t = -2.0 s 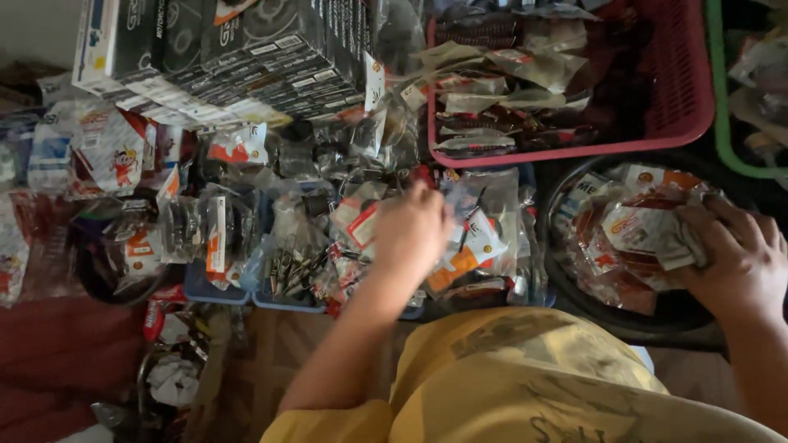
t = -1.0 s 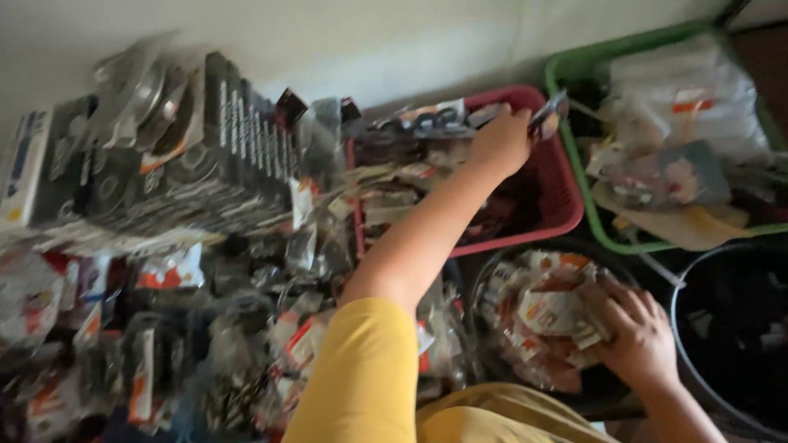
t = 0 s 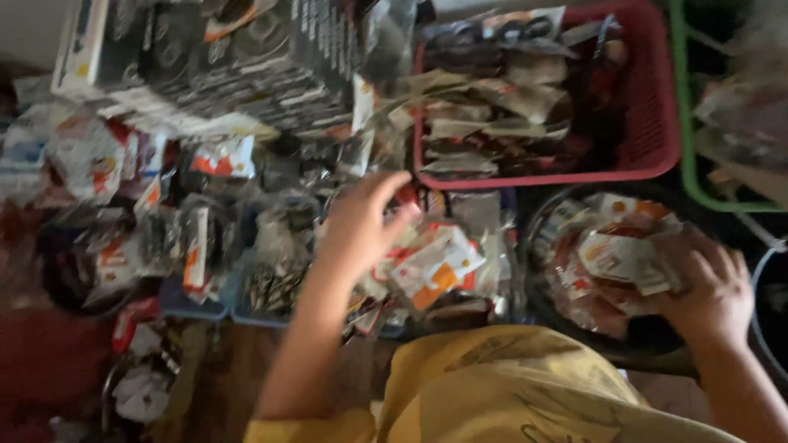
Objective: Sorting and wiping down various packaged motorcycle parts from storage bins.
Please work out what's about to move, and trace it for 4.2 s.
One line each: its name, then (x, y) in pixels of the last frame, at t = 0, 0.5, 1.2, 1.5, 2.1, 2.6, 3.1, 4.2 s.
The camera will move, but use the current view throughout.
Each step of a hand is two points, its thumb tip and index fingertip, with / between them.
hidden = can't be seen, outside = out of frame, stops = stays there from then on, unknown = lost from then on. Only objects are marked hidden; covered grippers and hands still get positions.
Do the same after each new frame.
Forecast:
bunch of white and orange packets: (436, 265) (449, 262) (440, 195) (564, 122) (622, 85) (573, 119) stops
bunch of red, black and yellow packets: (449, 310) (449, 310) (449, 310) (449, 310) (449, 310) (449, 310) (449, 310) (420, 195)
left hand: (417, 210)/(410, 173) (454, 273)/(427, 202) (445, 203)/(432, 179) (564, 119)/(558, 101) (664, 94)/(601, 76) (406, 194)/(403, 155) (452, 300)/(454, 237) (435, 209)/(417, 174)
right hand: (657, 287)/(667, 241) (656, 273)/(666, 233) (663, 278)/(673, 235) (666, 286)/(669, 240) (666, 291)/(676, 240) (652, 277)/(657, 236) (644, 271)/(657, 230) (652, 282)/(660, 233)

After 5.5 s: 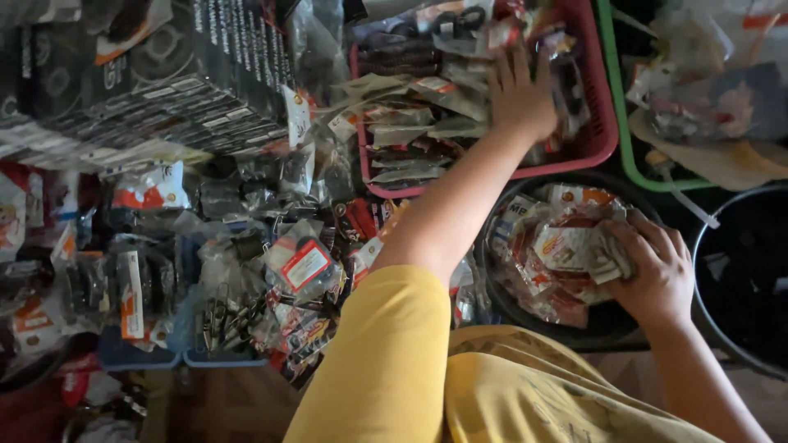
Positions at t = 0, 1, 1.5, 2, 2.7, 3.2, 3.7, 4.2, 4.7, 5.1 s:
grey wiping cloth: (611, 253) (612, 233) (473, 255) (480, 261) (536, 265) (564, 265) (538, 157) (520, 226) (448, 259) (440, 248)
bunch of red, black and yellow packets: (542, 49) (383, 127) stops
clear packet with red-bordered label: (304, 265) (272, 247) (357, 262) (460, 281) (431, 288) (455, 296) (439, 163) (399, 181) stops
clear packet with red-bordered label: (283, 246) (283, 246) (283, 246) (283, 246) (283, 246) (283, 246) (283, 246) (258, 233) (442, 303) (423, 288)
left hand: (560, 95)/(546, 45) (315, 247)/(285, 217) (431, 251)/(473, 235) (496, 282)/(489, 242) (447, 258)/(466, 238) (436, 273)/(470, 252) (356, 232)/(339, 210) (266, 248)/(267, 236) (456, 301)/(447, 255) (456, 282)/(463, 262)
right hand: (608, 267)/(612, 221) (603, 231)/(606, 206) (472, 296)/(461, 250) (467, 261)/(450, 219) (525, 266)/(521, 242) (563, 245)/(550, 236) (580, 110)/(549, 102) (558, 187)/(528, 183) (460, 281)/(420, 242) (458, 289)/(434, 278)

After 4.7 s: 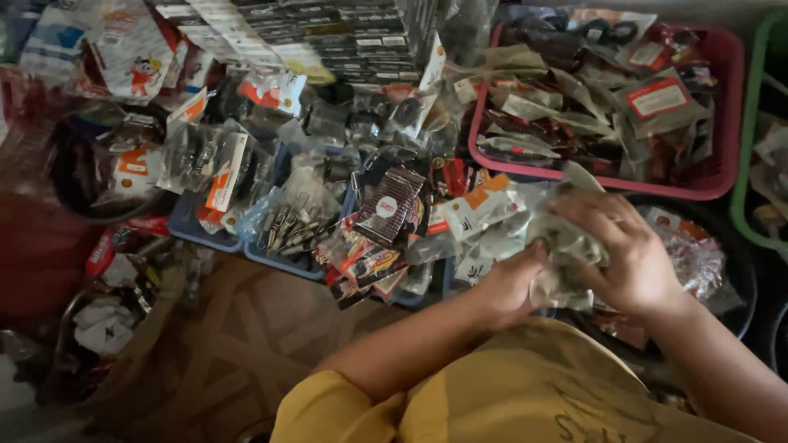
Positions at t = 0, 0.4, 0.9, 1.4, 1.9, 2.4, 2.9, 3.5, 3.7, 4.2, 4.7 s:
grey wiping cloth: (569, 236) (559, 226) (629, 264) (571, 234) (636, 211) (604, 248) (585, 233) (574, 228) (603, 210) (607, 194) (566, 257)
clear packet with red-bordered label: (548, 273) (520, 259) (576, 266) (531, 249) (662, 130) (680, 91) stops
dark patterned packet with round logo: (388, 207) (388, 207) (388, 207) (388, 207) (388, 207) (401, 184) (395, 176) (535, 246) (575, 268) (576, 271) (532, 225)
left hand: (544, 285)/(552, 240) (538, 273)/(551, 258) (534, 268)/(562, 251) (523, 214)/(558, 214) (476, 207)/(457, 187) (400, 193)/(370, 165) (395, 182)/(368, 148) (527, 234)/(563, 234) (563, 277)/(569, 229) (554, 289)/(567, 255) (507, 206)/(528, 194)
right hand: (565, 263)/(553, 209) (554, 272)/(546, 249) (607, 264)/(601, 239) (561, 291)/(542, 256) (681, 200)/(669, 179) (636, 233)/(616, 232) (601, 262)/(597, 198) (538, 267)/(533, 233) (589, 238)/(583, 185) (576, 227)/(578, 195) (543, 270)/(531, 248)

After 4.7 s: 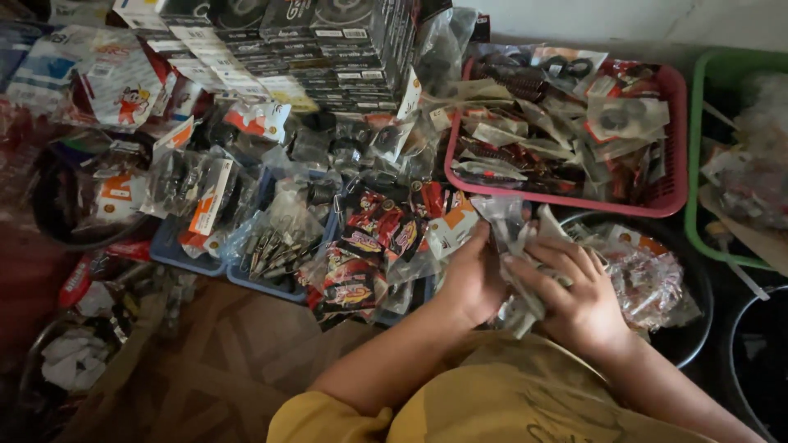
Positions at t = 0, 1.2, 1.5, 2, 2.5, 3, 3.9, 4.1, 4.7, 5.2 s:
grey wiping cloth: (537, 271) (572, 240) (558, 302) (575, 228) (584, 250) (508, 259) (576, 292) (569, 288) (506, 292) (563, 275)
dark patterned packet with round logo: (505, 240) (528, 274) (529, 251) (564, 112) stops
glossy red and black printed packet: (377, 221) (377, 221) (377, 221) (377, 221) (363, 220) (468, 273) (525, 272) (496, 273) (471, 278) (536, 213)
left hand: (483, 223)/(503, 212) (518, 267)/(536, 238) (501, 234)/(530, 233) (430, 225)/(393, 194) (399, 227)/(382, 204) (463, 256)/(469, 228) (499, 257)/(504, 232) (471, 237)/(507, 214) (439, 236)/(469, 203) (456, 244)/(463, 219)
right hand: (516, 284)/(504, 262) (562, 245)/(545, 221) (547, 283)/(548, 272) (611, 184)/(594, 196) (628, 220)/(611, 222) (506, 284)/(484, 239) (552, 282)/(550, 266) (558, 264)/(554, 241) (502, 325)/(495, 283) (559, 246)/(557, 240)

